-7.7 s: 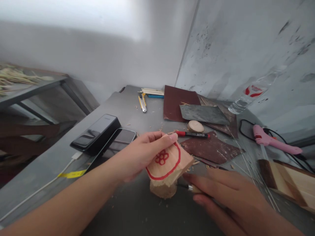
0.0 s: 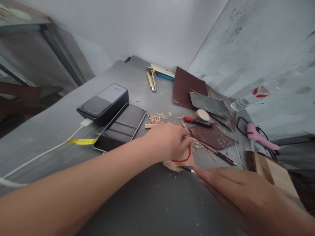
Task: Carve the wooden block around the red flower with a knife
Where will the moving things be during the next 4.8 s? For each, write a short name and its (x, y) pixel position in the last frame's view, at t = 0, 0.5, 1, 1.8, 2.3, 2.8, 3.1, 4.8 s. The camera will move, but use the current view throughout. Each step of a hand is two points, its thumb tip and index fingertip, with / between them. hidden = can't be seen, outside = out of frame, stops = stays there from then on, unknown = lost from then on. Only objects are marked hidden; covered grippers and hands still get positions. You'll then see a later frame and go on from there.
wooden-handled carving knife: (196, 172) (199, 175) (194, 171) hidden hidden (192, 174) (186, 172) (198, 175)
right hand: (220, 187)/(193, 174) (207, 179)/(192, 180) (217, 182)/(192, 174) unknown

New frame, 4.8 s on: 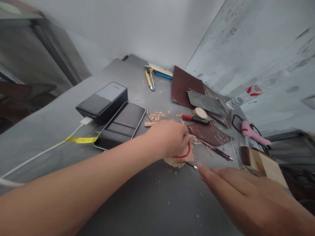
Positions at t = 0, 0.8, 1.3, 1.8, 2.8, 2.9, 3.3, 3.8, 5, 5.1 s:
wooden-handled carving knife: (198, 169) (196, 168) (195, 169) (194, 170) (192, 169) stops
right hand: (239, 193)/(201, 176) (200, 168)/(195, 172) (199, 172)/(199, 180) (197, 171)/(197, 179) unknown

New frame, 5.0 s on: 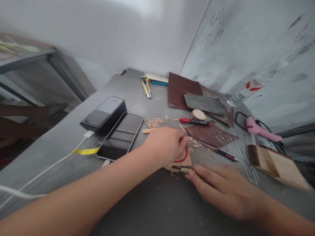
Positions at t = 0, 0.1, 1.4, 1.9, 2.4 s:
wooden block with red flower drawing: (182, 159) (182, 158) (181, 136) (188, 142) (191, 135)
wooden-handled carving knife: (188, 171) (188, 171) (202, 142) (203, 150) (210, 148)
left hand: (187, 137)/(179, 144) (187, 137)/(179, 144) (185, 108)/(175, 125) (197, 117)/(186, 130) (203, 138)/(184, 113)
right hand: (203, 179)/(190, 178) (201, 180)/(190, 181) (193, 141)/(191, 159) (195, 151)/(190, 169) (201, 144)/(195, 165)

